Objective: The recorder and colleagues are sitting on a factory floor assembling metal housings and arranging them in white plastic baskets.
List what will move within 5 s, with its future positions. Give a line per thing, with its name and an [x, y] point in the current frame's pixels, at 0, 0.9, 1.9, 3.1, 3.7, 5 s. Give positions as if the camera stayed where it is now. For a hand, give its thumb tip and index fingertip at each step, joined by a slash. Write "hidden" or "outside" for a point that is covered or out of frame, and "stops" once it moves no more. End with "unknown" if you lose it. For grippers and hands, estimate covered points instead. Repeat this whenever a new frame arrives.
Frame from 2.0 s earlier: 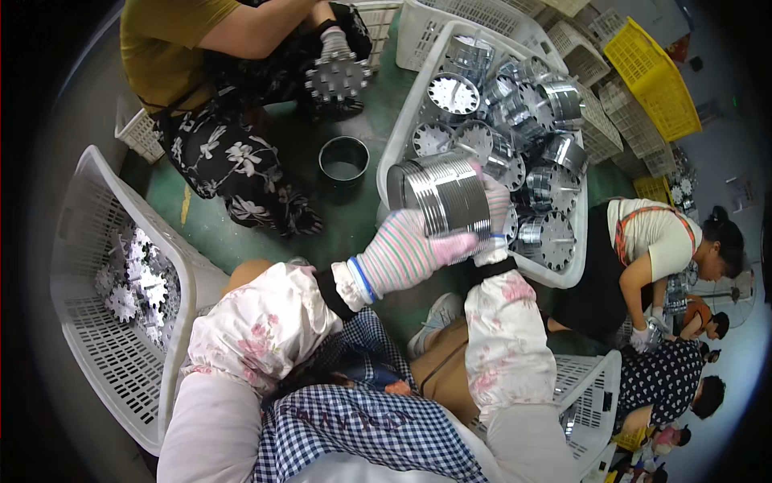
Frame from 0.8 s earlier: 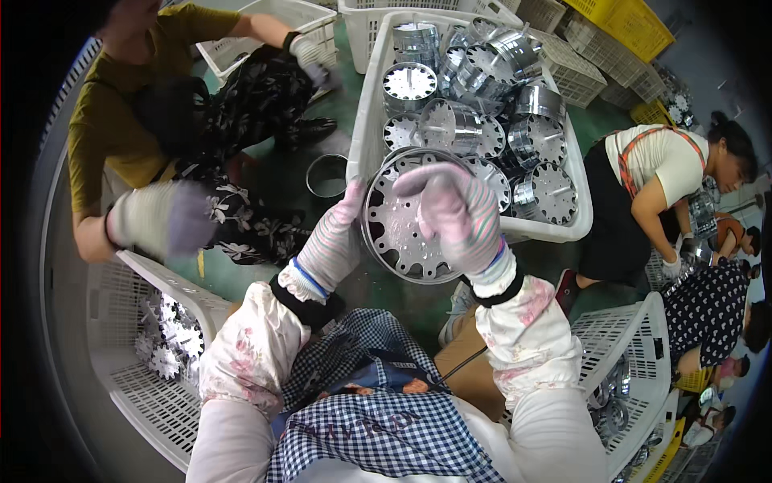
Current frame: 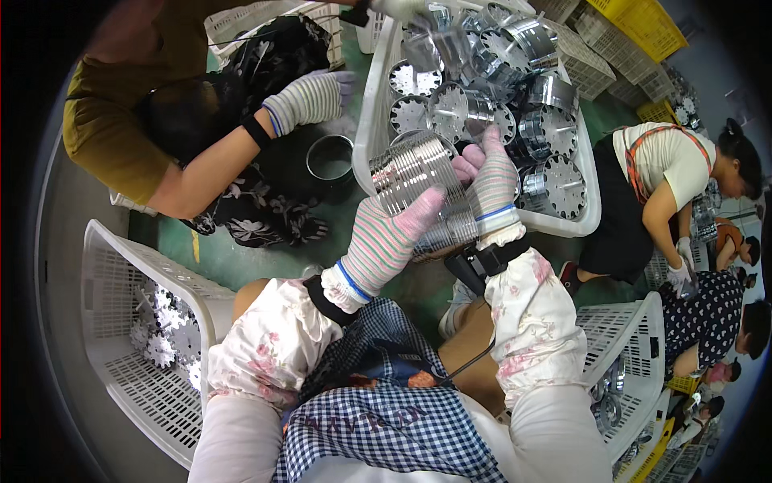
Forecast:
ribbed metal housing: [420, 191] [410, 156] [411, 142] [395, 162] [516, 125] [445, 141]
smooth metal ring: [374, 172] [383, 161] [377, 146] [357, 163] [364, 165] hidden
notched metal disc with shaft: hidden hidden [391, 145] hidden hidden [435, 138]
left hand: [433, 193]/[441, 178] [355, 130]/[378, 150] [409, 181]/[393, 192] [354, 151]/[375, 162] [334, 128]/[354, 152] [456, 211]/[437, 187]
right hand: [497, 121]/[472, 126] [402, 190]/[423, 190] [439, 175]/[442, 175] [414, 200]/[428, 173] [517, 151]/[513, 146] [455, 197]/[446, 162]

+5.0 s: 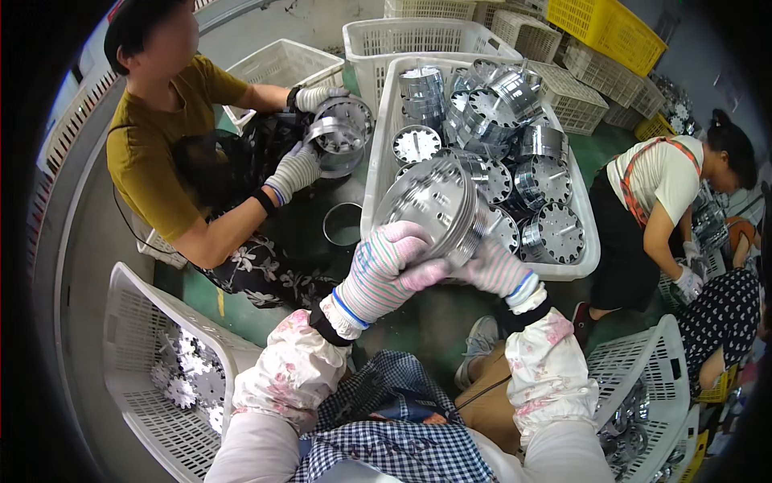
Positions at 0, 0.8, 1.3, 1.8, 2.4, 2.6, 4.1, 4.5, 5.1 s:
ribbed metal housing: [437, 211] [434, 233] [450, 250] [451, 240] [447, 244] [446, 244] [453, 236] [450, 239] [457, 244]
notched metal disc with shaft: [428, 210] [436, 227] [450, 236] [456, 228] [447, 238] [448, 237] [456, 226] stops
left hand: [445, 274]/[429, 255] [459, 273]/[435, 261] [424, 298]/[428, 257] [426, 288]/[433, 227] [418, 299]/[427, 263] [417, 294]/[426, 260] [420, 270]/[430, 216] [421, 283]/[432, 258] [408, 273]/[415, 230]
right hand: [452, 259]/[443, 228] [449, 236]/[442, 211] [426, 268]/[425, 242] [464, 240]/[440, 231] [428, 257]/[427, 226] [432, 246]/[432, 224] [420, 255]/[424, 219] unknown

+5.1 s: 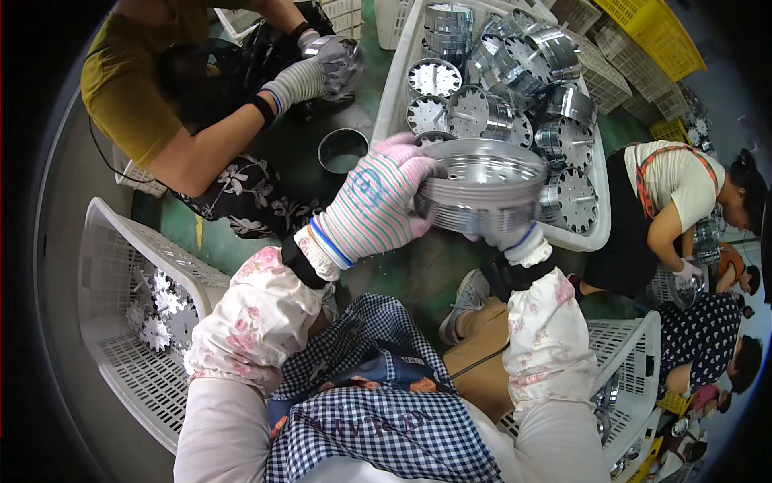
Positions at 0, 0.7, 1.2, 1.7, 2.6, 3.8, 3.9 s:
ribbed metal housing: [480, 187] [482, 184] [476, 192] [483, 190] [455, 200] [391, 298] [379, 297]
notched metal disc with shaft: [480, 171] [487, 166] [476, 183] [483, 176] [463, 197] [383, 284] [370, 283]
left hand: [424, 211]/[445, 162] [457, 226]/[466, 172] [437, 238]/[452, 210] [435, 214]/[448, 171] [472, 261]/[440, 231] [420, 323]/[409, 326] [407, 320]/[396, 328]
right hand: [461, 217]/[461, 174] [456, 211]/[464, 178] [457, 221]/[466, 178] [460, 218]/[453, 190] [435, 217]/[441, 183] [391, 300]/[379, 282] [394, 275]/[373, 271]

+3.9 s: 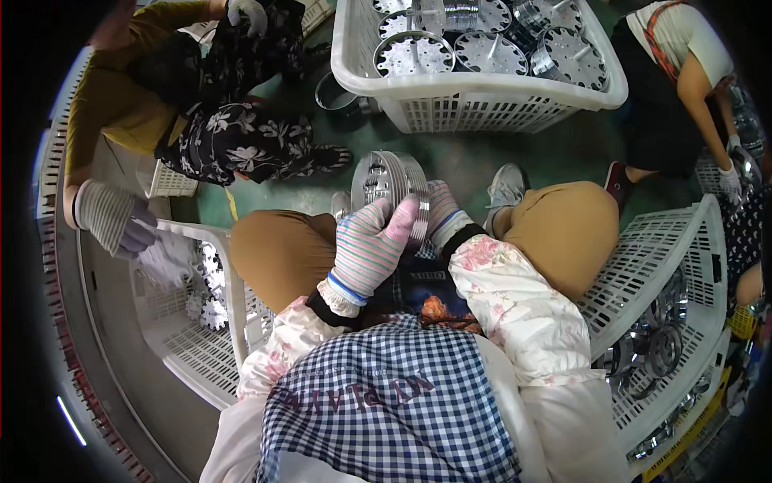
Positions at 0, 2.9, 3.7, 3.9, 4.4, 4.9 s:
ribbed metal housing: [391, 198] hidden [576, 74] [616, 100] [724, 354] hidden
notched metal disc with shaft: [378, 185] [144, 246] hidden hidden hidden hidden
white plastic basket of metal housings: [476, 43] [476, 43] [476, 43] [476, 43] [476, 43] outside
left hand: [409, 206]/[404, 222] [278, 211]/[302, 184] [360, 130]/[386, 110] [409, 101]/[437, 88] [413, 76]/[434, 76] [408, 93]/[423, 95]
right hand: [410, 178]/[390, 181] [217, 233]/[223, 183] [608, 132]/[585, 112] [650, 150]/[631, 126] [725, 272]/[720, 256] [610, 44]/[602, 52]

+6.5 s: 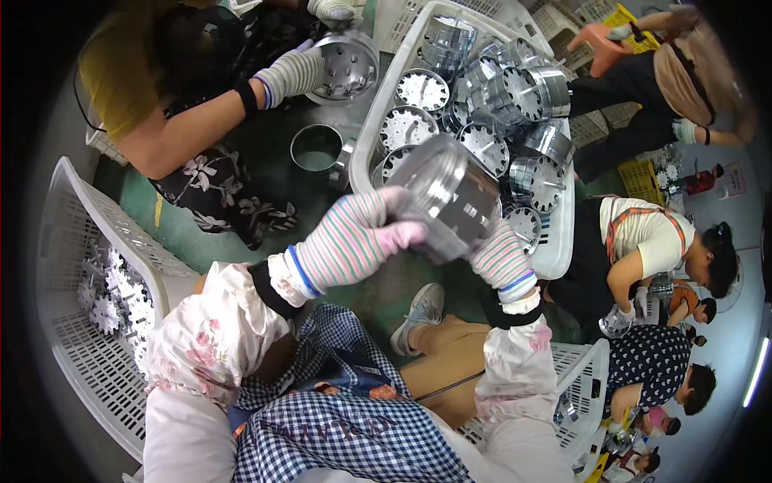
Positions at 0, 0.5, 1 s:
ribbed metal housing: [444, 199] [437, 219] [427, 216]
notched metal disc with shaft: hidden [440, 219] [536, 216]
left hand: [423, 225]/[428, 211] [446, 315]/[432, 279] [397, 177]/[404, 215]
right hand: [458, 227]/[456, 203] [455, 236]/[432, 214] [541, 228]/[522, 204]

